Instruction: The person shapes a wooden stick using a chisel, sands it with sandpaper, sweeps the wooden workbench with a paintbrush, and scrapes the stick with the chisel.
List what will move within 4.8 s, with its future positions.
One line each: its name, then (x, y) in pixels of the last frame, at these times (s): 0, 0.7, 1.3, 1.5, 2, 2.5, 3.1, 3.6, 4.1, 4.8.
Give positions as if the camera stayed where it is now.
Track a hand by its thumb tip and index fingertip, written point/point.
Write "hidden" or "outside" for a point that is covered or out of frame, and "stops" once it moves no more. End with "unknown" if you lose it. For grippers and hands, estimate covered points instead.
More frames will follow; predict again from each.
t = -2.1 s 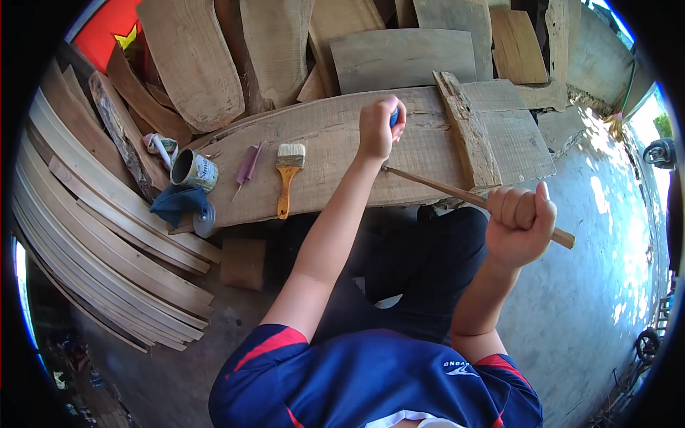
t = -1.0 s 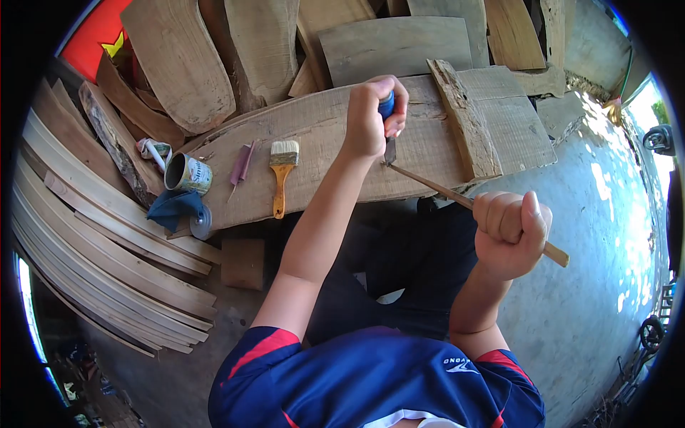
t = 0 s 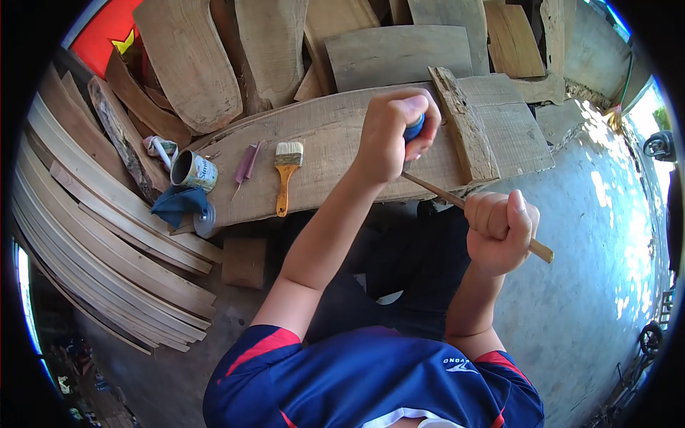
blue-handled chisel: (413, 131) (398, 132) (392, 129) (379, 156) (354, 134) (376, 134) (328, 91) (360, 127) (345, 127) (345, 123)
thin wooden stick: (467, 205) (465, 207) (470, 205) (478, 208) (478, 202) (478, 208) (465, 175) (455, 195) (451, 190) (442, 204)
left hand: (417, 98)/(426, 136) (402, 113)/(408, 139) (390, 108)/(398, 132) (360, 124)/(380, 143) (323, 109)/(353, 123) (358, 93)/(375, 113) (309, 47)/(334, 70) (348, 95)/(363, 115) (313, 76)/(334, 95) (332, 93)/(348, 113)
right hand: (521, 193)/(507, 238) (517, 198)/(504, 242) (535, 198)/(512, 238) (553, 208)/(520, 239) (563, 210)/(532, 234) (561, 218)/(529, 241) (574, 215)/(543, 226) (546, 212)/(520, 223) (542, 202)/(521, 219) (526, 219)/(510, 234)

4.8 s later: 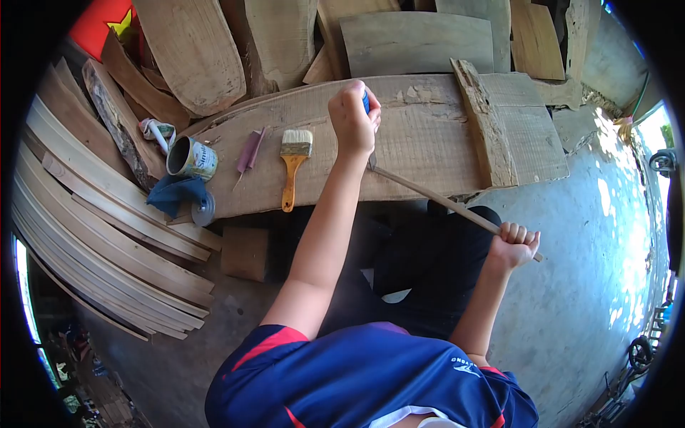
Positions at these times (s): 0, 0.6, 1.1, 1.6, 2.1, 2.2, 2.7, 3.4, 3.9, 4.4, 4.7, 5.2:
blue-handled chisel: (368, 118) (370, 134) (358, 143) (358, 122) (371, 131) (356, 124) (374, 131) (364, 126) (385, 123) (353, 120) (351, 138) (351, 142)
left hand: (356, 82)/(372, 107) (354, 89)/(370, 114) (331, 99)/(353, 120) (337, 71)/(365, 100) (351, 85)/(374, 114) (319, 72)/(358, 102) (361, 94)/(379, 121) (342, 79)/(364, 109) (375, 102)/(387, 130) (357, 74)/(353, 108) (365, 99)/(356, 122) (367, 105)/(355, 129)
right hand: (541, 232)/(525, 247) (533, 236)/(517, 248) (524, 237)/(511, 248) (550, 239)/(533, 252) (545, 241)/(528, 255) (550, 241)/(533, 256) (532, 241)/(516, 253) (541, 236)/(524, 248) (522, 237)/(508, 245) (546, 232)/(530, 245) (532, 237)/(516, 247) (561, 222)/(536, 241)

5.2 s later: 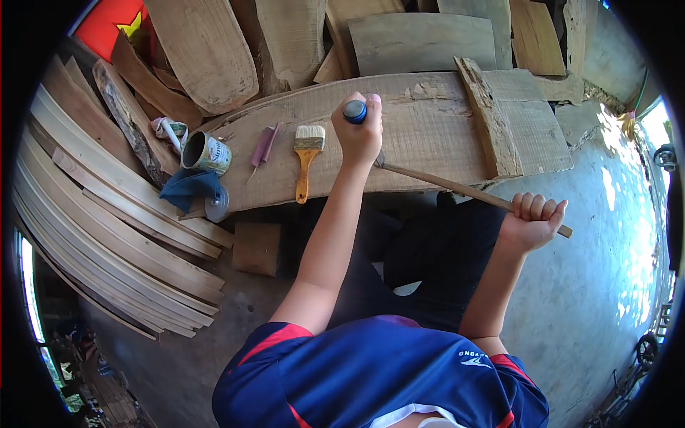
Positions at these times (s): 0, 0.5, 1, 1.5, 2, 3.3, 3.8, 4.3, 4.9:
blue-handled chisel: (364, 131) (361, 116) (354, 141) (346, 154) (363, 118) (350, 126) (380, 121) (390, 126) (404, 131)
thin wooden stick: (477, 194) (456, 160) (428, 115) (473, 204) (492, 201) (476, 201) (464, 213) (463, 213) (471, 213)
left hand: (378, 97)/(367, 118) (377, 99)/(369, 123) (351, 101)/(346, 124) (318, 115)/(320, 136) (379, 72)/(365, 99) (363, 70)/(348, 101) (395, 105)/(386, 128) (405, 107)/(394, 128) (419, 114)/(407, 135)
right hand: (565, 204)/(543, 222) (540, 125)/(509, 168) (467, 33)/(453, 84) (553, 213)/(539, 227) (581, 225)/(559, 237) (559, 231)/(542, 243) (544, 233)/(528, 242) stops

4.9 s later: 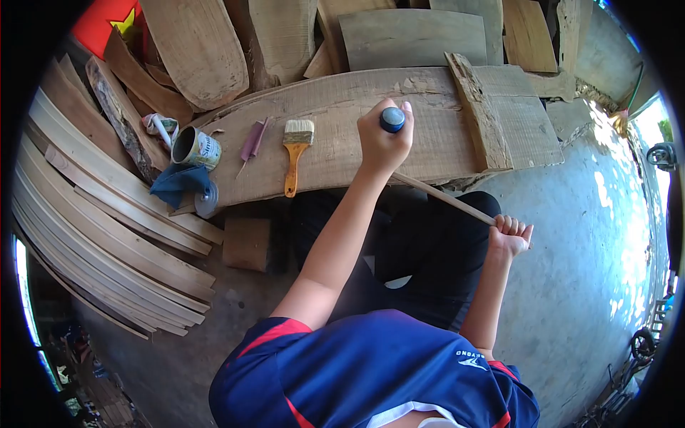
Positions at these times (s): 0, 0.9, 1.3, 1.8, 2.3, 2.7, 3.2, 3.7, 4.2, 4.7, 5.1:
blue-handled chisel: (392, 122) (355, 122) (349, 131) (355, 123) (383, 120) (372, 119) (386, 115) (367, 112) (346, 136) (329, 157) (253, 270)
thin wooden stick: (460, 204) (449, 204) (444, 203) (436, 216) (446, 220) (442, 213) (459, 211) (450, 211) (432, 206) (434, 214) (444, 227)
left hand: (407, 105)/(395, 126) (366, 94)/(360, 118) (358, 95)/(353, 118) (371, 90)/(361, 110) (401, 105)/(391, 128) (393, 102)/(384, 126) (406, 99)/(394, 122) (385, 86)/(374, 106) (353, 99)/(344, 122) (324, 116)/(322, 142) (332, 318)/(325, 333)
right hand: (533, 226)/(517, 235) (529, 230)/(543, 226) (463, 229)/(477, 206) (454, 227)/(461, 233) (457, 226)/(467, 232) (460, 222)/(462, 220) (468, 218)/(481, 226) (464, 224)/(475, 229) (450, 221)/(458, 224) (453, 227)/(459, 231) (451, 229)/(456, 233)

